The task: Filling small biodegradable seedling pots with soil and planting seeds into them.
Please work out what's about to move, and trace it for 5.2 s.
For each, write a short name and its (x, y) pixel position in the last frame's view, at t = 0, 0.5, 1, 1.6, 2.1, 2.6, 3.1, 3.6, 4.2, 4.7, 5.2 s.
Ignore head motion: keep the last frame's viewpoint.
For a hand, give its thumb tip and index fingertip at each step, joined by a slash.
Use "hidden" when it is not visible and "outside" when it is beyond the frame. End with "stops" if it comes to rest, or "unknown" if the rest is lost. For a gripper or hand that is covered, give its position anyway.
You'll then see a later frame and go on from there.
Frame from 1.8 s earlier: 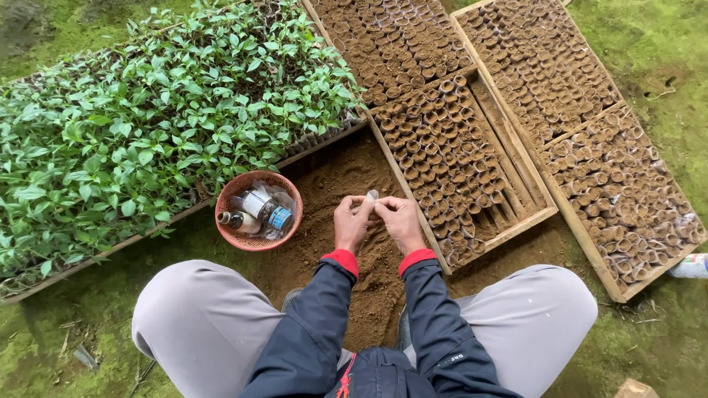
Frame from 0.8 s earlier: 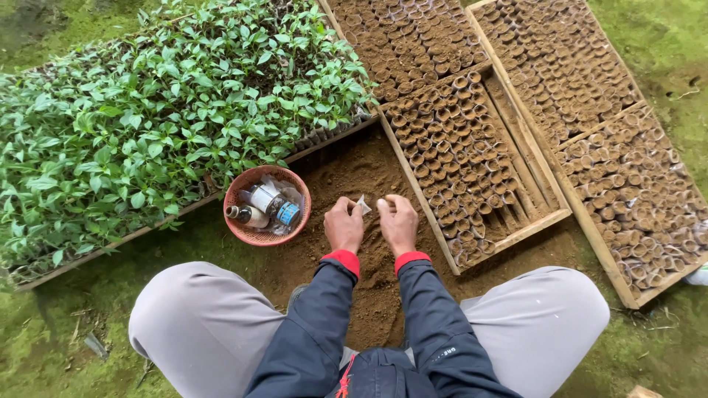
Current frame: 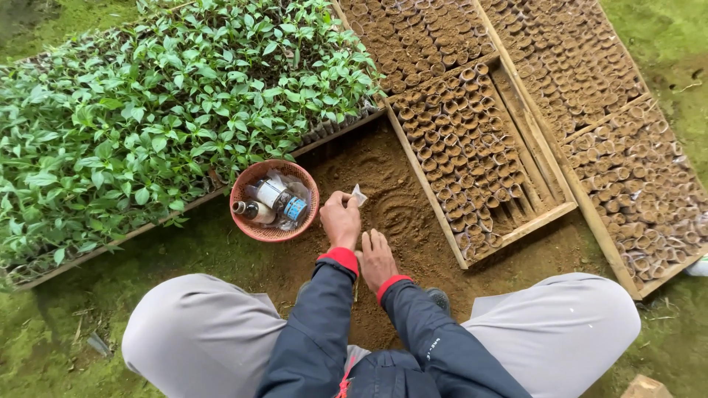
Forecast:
small translucent seedling pot: (357, 196) (360, 196) (364, 195) (371, 198) (373, 198) (374, 202) (372, 206) (368, 204) (356, 195) stops
left hand: (353, 201)/(354, 202) (357, 202)/(357, 203) (363, 202)/(363, 201) (370, 204)/(372, 203) (373, 204)/(374, 201) (353, 199)/(363, 206) (362, 199)/(365, 195) (356, 195)/(357, 190) (345, 190)/(351, 185) stops
right hand: (355, 253)/(365, 232) (370, 201)/(369, 197) (374, 197)/(371, 190) (375, 196)/(375, 190) (381, 200)/(385, 201) (379, 203)/(383, 194) (374, 208)/(382, 201) (379, 199)/(387, 195) (366, 250)/(373, 243) (380, 197)/(379, 192) (373, 191)/(368, 184)

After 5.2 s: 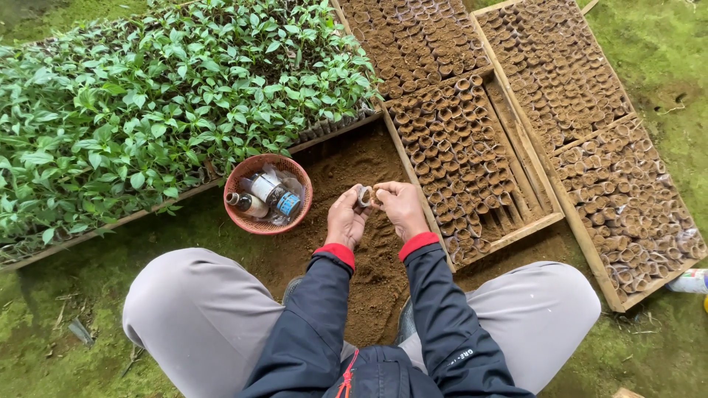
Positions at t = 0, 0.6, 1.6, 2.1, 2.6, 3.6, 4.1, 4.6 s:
right hand: (378, 192)/(374, 185) (377, 192)/(373, 183) (352, 257)/(361, 232) (372, 247)/(366, 246) (377, 188)/(375, 180) (385, 190)/(392, 188) (369, 257)/(370, 259) (377, 190)/(376, 183)

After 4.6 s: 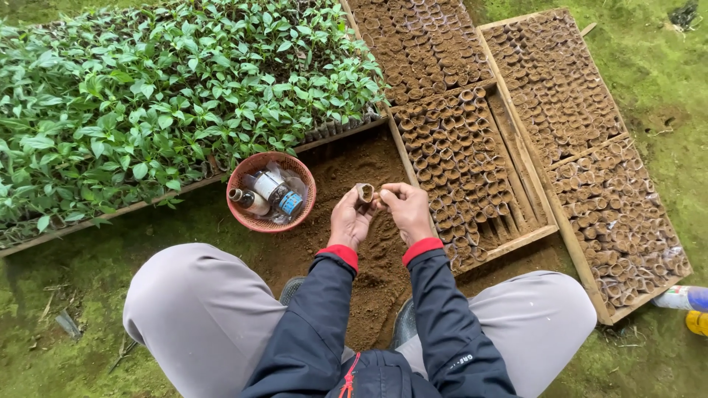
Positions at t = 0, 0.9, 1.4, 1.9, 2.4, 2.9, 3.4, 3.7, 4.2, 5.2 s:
small translucent seedling pot: (365, 196) (367, 198) (362, 196) (368, 197) (371, 196) (391, 199) (481, 206) (538, 197) (518, 199) (516, 200)
left hand: (354, 188)/(359, 186) (359, 187)/(364, 186) (349, 191)/(359, 189) (354, 190)/(363, 190) (357, 187)/(366, 189) (377, 193)/(384, 194) (464, 195)/(471, 206) (495, 213)/(487, 217) (492, 221)/(485, 225) (443, 208)/(441, 210)
right hand: (383, 192)/(382, 186) (368, 192)/(375, 182) (363, 245)/(385, 234) (383, 216)/(382, 213) (382, 191)/(385, 184) (395, 196)/(392, 189) (478, 203)/(476, 197) (535, 199)/(534, 194) (511, 198)/(510, 194) (523, 183)/(526, 179)

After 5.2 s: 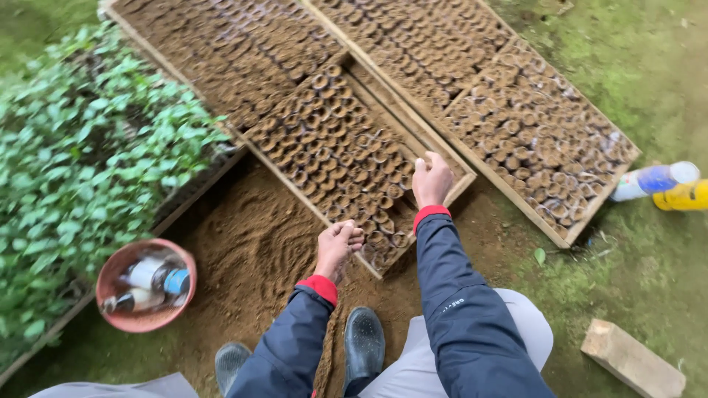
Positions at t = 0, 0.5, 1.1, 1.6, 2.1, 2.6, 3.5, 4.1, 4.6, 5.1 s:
small translucent seedling pot: hidden hidden hidden (174, 242) (257, 233) (288, 236) (288, 236) (280, 233) (281, 223) (273, 225)
left hand: (350, 224)/(352, 224) (250, 260)/(264, 261) (226, 265)/(235, 264) (209, 245)/(222, 243) (239, 237)/(255, 235) (285, 239)/(285, 239) (280, 235)/(285, 241) (269, 233)/(265, 221) (269, 230)/(269, 228) (268, 234)/(272, 232)
right hand: (420, 162)/(424, 155) (281, 253)/(279, 250) (166, 264)/(177, 264) (182, 248)/(181, 249) (262, 236)/(262, 244) (294, 232)/(297, 246) (297, 235)/(290, 215) (277, 226)/(280, 226) (280, 221)/(287, 219) (268, 226)/(270, 227)

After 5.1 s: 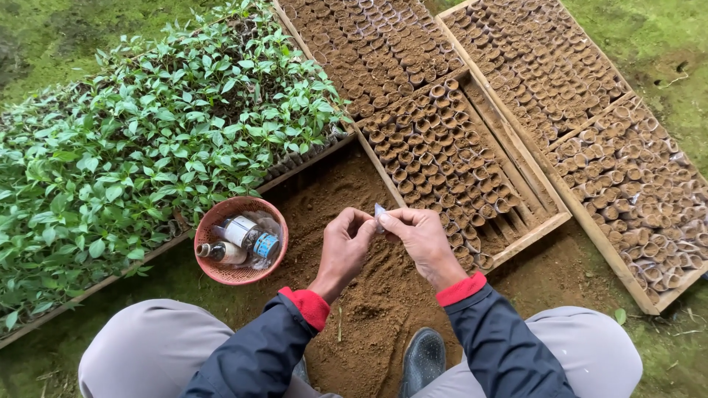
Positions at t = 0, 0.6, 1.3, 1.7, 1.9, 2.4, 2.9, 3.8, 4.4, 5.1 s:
small translucent seedling pot: (379, 217) (381, 213) (381, 217) (379, 216) (379, 217) (376, 220) (373, 216) (369, 221) (359, 221) (344, 222)
left hand: (372, 224)/(376, 224) (376, 221)/(374, 223) (374, 216)/(378, 226) (373, 219)/(370, 231) (374, 221)/(368, 225) (377, 231)/(373, 209) (369, 224)/(367, 228) (363, 229)/(365, 234) (354, 224)/(355, 226) (336, 224)/(338, 226)
right hand: (376, 216)/(376, 218) (379, 208)/(381, 216) (377, 221)/(377, 228) (394, 217)/(388, 220) (390, 218)/(387, 219) (386, 221)/(385, 222) (377, 221)/(379, 227) (376, 227)/(373, 227) (374, 237)/(386, 219) (337, 267)/(343, 245)

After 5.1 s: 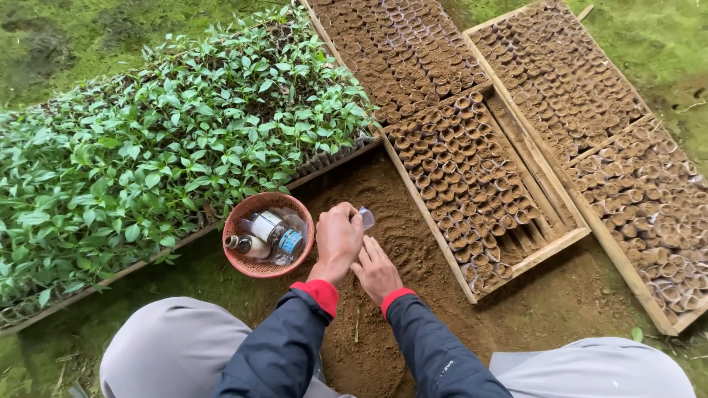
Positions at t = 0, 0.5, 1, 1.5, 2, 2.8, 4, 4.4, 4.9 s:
small translucent seedling pot: (365, 218) (367, 218) (375, 220) (377, 219) (380, 220) (382, 229) (379, 224) (365, 215) (357, 219)
left hand: (358, 219)/(359, 221) (358, 219)/(360, 224) (368, 224)/(370, 228) (377, 227)/(378, 230) (378, 225)/(380, 226) (377, 225)/(382, 228) (373, 215)/(379, 209) (354, 206)/(362, 201) (346, 209)/(354, 204)
right hand: (351, 263)/(357, 242) (392, 241)/(391, 238) (395, 218)/(390, 214) (393, 218)/(389, 211) (390, 219)/(387, 211) (387, 234)/(385, 227) (388, 230)/(381, 222) (405, 226)/(406, 216) (373, 274)/(403, 265)

